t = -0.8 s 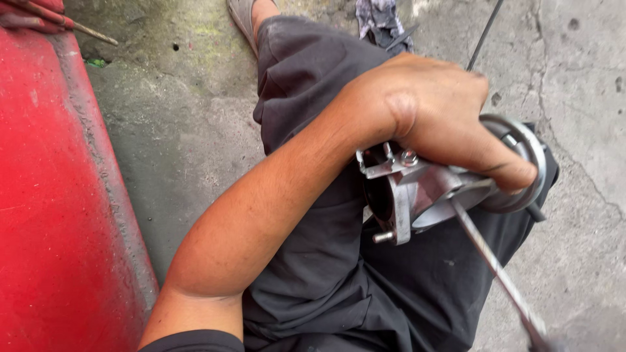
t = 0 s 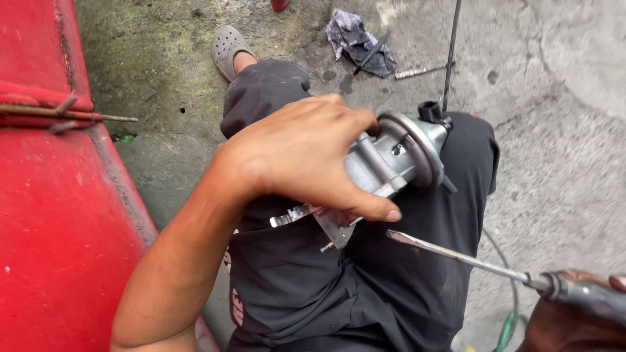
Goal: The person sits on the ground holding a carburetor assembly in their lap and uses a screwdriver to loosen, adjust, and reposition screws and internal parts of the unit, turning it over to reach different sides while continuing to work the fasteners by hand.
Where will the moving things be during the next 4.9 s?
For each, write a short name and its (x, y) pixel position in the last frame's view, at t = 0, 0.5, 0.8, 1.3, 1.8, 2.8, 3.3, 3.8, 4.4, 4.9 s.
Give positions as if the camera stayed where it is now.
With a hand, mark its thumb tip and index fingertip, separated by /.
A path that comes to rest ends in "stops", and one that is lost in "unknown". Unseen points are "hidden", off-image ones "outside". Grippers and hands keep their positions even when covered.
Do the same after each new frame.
silver metal carburetor assembly: (377, 166) (390, 170) (385, 170) (399, 176) (387, 189) (367, 187) (347, 186) (357, 183) (373, 184) (374, 179)
flathead screwdriver with dark handle: (518, 277) (494, 275) (490, 273) (434, 310) (381, 292) (372, 299) (402, 288) (397, 270) (389, 283) (424, 256)
left hand: (379, 214)/(354, 136) (362, 268)/(324, 144) (355, 226)/(325, 161) (378, 243)/(371, 190) (373, 236)/(350, 196) (357, 237)/(316, 180) (347, 238)/(313, 174) (351, 237)/(336, 197) (367, 240)/(350, 200) (367, 241)/(348, 199)
right hand: (565, 295)/(535, 278) (535, 305)/(509, 286) (530, 303)/(506, 283) (492, 327)/(471, 307) (438, 340)/(421, 320) (426, 326)/(399, 313) (465, 341)/(453, 321) (479, 346)/(471, 329) (470, 342)/(440, 334) (497, 337)/(500, 327)

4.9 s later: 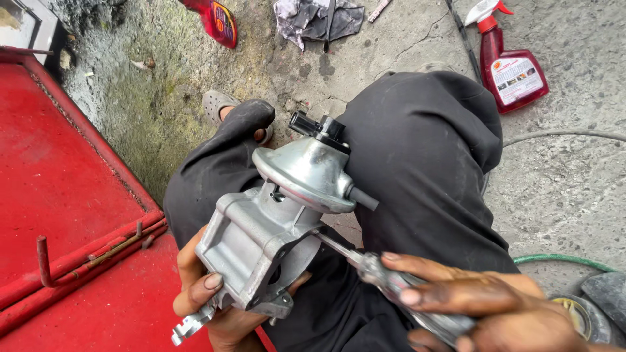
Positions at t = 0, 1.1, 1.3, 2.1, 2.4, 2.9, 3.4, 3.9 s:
silver metal carburetor assembly: (274, 217) (272, 221) (260, 222) (319, 242) (318, 235) (319, 233) stops
flathead screwdriver with dark handle: (372, 268) (379, 291) (423, 275) (522, 288) (518, 292) (491, 269) (455, 295) (450, 295)
left hand: (309, 273)/(215, 273) (314, 288)/(222, 260) (291, 301)/(210, 247) (322, 290)/(281, 213) (327, 289)/(274, 203) (323, 284)/(284, 211) (314, 280)/(284, 205) (317, 277)/(284, 202)
right hand: (493, 349)/(491, 335) outside/(445, 342) (487, 322)/(468, 292) (615, 344)/(585, 308) (615, 328)/(578, 289) (604, 314)/(567, 276) outside/(515, 320) (535, 348)/(502, 320)

